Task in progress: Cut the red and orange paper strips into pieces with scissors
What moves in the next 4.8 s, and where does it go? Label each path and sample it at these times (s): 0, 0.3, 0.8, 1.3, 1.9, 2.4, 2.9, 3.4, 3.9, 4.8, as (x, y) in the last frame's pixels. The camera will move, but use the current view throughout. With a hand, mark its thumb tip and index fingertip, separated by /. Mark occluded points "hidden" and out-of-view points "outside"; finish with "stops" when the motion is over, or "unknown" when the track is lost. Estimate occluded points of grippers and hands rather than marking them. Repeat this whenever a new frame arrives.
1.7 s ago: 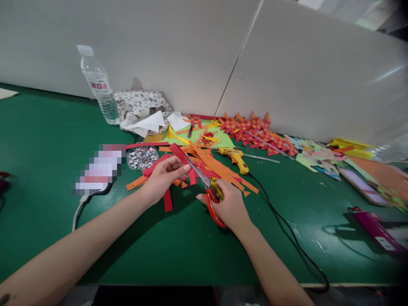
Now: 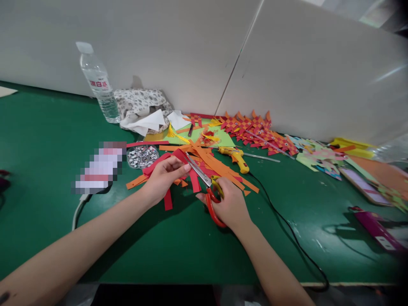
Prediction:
red and yellow handled scissors: (211, 187) (212, 187) (213, 186) (212, 186) (212, 184) (212, 185) (214, 183) (215, 181) (214, 178) (210, 174)
red paper strip: (182, 158) (182, 158) (186, 161) (185, 161) (194, 172) (194, 174) (192, 174) (192, 174) (194, 182) (199, 189)
left hand: (191, 167)/(185, 171) (191, 167)/(186, 171) (193, 171)/(191, 171) (193, 171)/(189, 172) (186, 160)/(182, 159) (187, 160)/(183, 162) (187, 161)/(182, 161) (187, 161)/(183, 163) (194, 170)/(190, 169) (200, 177)/(196, 176)
right hand: (198, 194)/(214, 194) (201, 192)/(215, 193) (203, 192)/(215, 189) (203, 191)/(214, 188) (203, 190)/(214, 187) (203, 190)/(213, 186) (204, 186)/(216, 188) (205, 185)/(217, 186) (219, 178)/(222, 170) (199, 193)/(205, 174)

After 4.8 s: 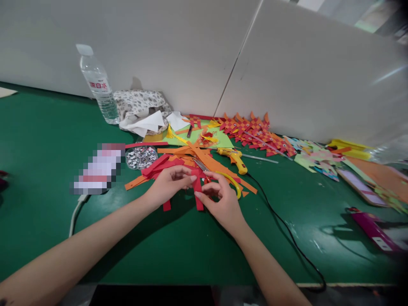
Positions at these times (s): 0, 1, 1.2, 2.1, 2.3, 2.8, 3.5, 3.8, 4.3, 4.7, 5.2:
red paper strip: (198, 190) (193, 182) (193, 182) (193, 182) (193, 182) (193, 182) (193, 182) (193, 182) (196, 182) (196, 182) (190, 172)
left hand: (199, 178)/(195, 177) (187, 162)/(182, 169) (187, 162)/(181, 168) (189, 163)/(181, 169) (188, 163)/(180, 169) (188, 163)/(181, 169) (188, 163)/(181, 169) (188, 163)/(181, 169) (191, 167)/(187, 167) (198, 179)/(192, 182) (192, 171)/(185, 175)
right hand: (197, 193)/(203, 175) (199, 193)/(206, 176) (200, 192)/(206, 177) (200, 194)/(207, 177) (200, 194)/(207, 177) (200, 194)/(208, 177) (200, 194)/(208, 178) (201, 193)/(207, 178) (202, 192)/(210, 178) (205, 187)/(212, 178) (219, 192)/(220, 179)

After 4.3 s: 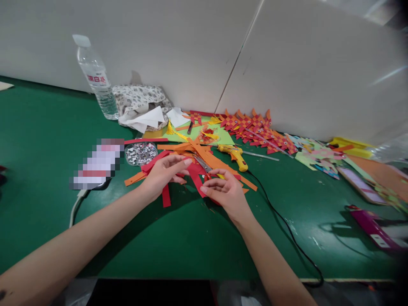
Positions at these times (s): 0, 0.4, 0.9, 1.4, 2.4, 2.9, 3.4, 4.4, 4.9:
red and yellow handled scissors: (208, 170) (208, 170) (210, 172) (216, 174) (214, 183) stops
red paper strip: (196, 178) (196, 178) (190, 168) (187, 164) (180, 157) stops
left hand: (191, 162)/(187, 163) (198, 175)/(192, 178) (192, 167)/(185, 171) (190, 162)/(185, 166) stops
right hand: (202, 188)/(210, 175) (205, 183)/(212, 174) (219, 188)/(221, 176) (231, 191)/(226, 175) (200, 191)/(217, 185) (200, 192)/(216, 187) (200, 192)/(216, 189) (199, 191)/(218, 192) (199, 191)/(218, 192)

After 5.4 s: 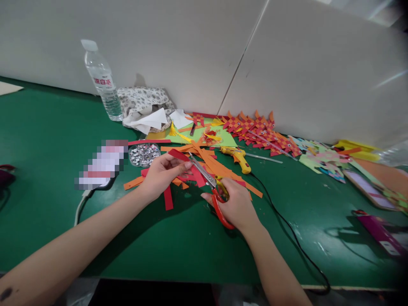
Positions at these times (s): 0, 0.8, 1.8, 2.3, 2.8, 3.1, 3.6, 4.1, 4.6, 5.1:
red and yellow handled scissors: (216, 188) (216, 188) (215, 189) (214, 189) (214, 189) (214, 188) (226, 176) (240, 174) (250, 174) (246, 173)
red paper strip: (181, 157) (181, 156) (181, 158) (183, 158) (184, 162) (185, 162) (195, 173) (204, 206) (206, 190) (205, 187)
left hand: (192, 165)/(189, 165) (192, 165)/(188, 164) (191, 169)/(188, 170) (192, 171)/(188, 171) (194, 173)/(192, 172) (193, 173)/(192, 174) (197, 173)/(194, 173) (199, 198)/(209, 203) (205, 188)/(201, 193) (199, 196)/(195, 196)
right hand: (203, 194)/(221, 195) (203, 194)/(220, 196) (202, 196)/(220, 197) (201, 196)/(219, 196) (201, 196)/(216, 194) (201, 194)/(218, 195) (209, 185)/(221, 189) (215, 188)/(227, 185) (220, 180)/(234, 180) (218, 181)/(235, 179)

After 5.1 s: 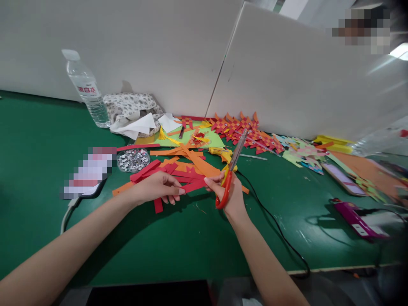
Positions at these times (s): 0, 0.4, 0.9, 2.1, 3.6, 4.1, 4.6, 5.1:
red and yellow handled scissors: (229, 171) (226, 172) (237, 173) (236, 173) (215, 177) (216, 177) (221, 175) (219, 176)
red paper strip: (192, 187) (188, 193) (185, 195) (180, 167) (162, 167) stops
orange paper strip: hidden hidden hidden (201, 166) (181, 171) (196, 193) (187, 184) (190, 199)
left hand: (186, 195)/(183, 196) (186, 192)/(185, 198) (190, 194)/(187, 199) (180, 173)/(178, 167) (189, 177)/(191, 172) (182, 192)/(198, 175) (189, 187)/(197, 186) (197, 198)/(196, 203)
right hand: (204, 180)/(220, 178) (202, 183)/(217, 180) (212, 172)/(222, 178) (213, 173)/(225, 177) (197, 199)/(209, 189) (197, 197)/(209, 188) (198, 193)/(212, 187) (196, 192)/(211, 186)

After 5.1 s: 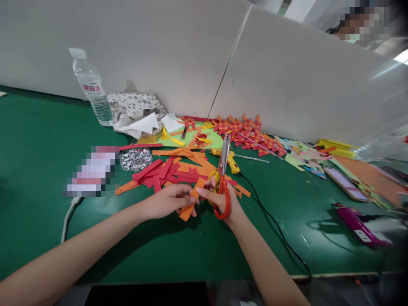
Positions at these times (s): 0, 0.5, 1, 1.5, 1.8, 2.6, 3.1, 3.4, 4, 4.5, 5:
red and yellow handled scissors: (222, 178) (228, 175) (228, 175) (229, 175) (229, 175) (244, 173) stops
orange paper strip: (193, 200) (194, 199) (192, 202) (192, 202) (192, 202) (202, 177) (202, 178) (200, 178) (198, 172) stops
left hand: (200, 199)/(198, 204) (200, 200)/(197, 209) (200, 199)/(199, 211) (201, 200)/(199, 211) (200, 200)/(199, 212) (190, 178)/(188, 178) (190, 179)/(181, 180) (189, 177)/(180, 178) (185, 172)/(176, 172) (186, 172)/(182, 168) (186, 172)/(180, 171)
right hand: (198, 193)/(213, 187) (202, 187)/(216, 185) (202, 187)/(216, 185) (203, 188)/(217, 186) (203, 188)/(216, 185) (218, 175)/(231, 178) (218, 175)/(231, 177) (216, 176)/(230, 178) stops

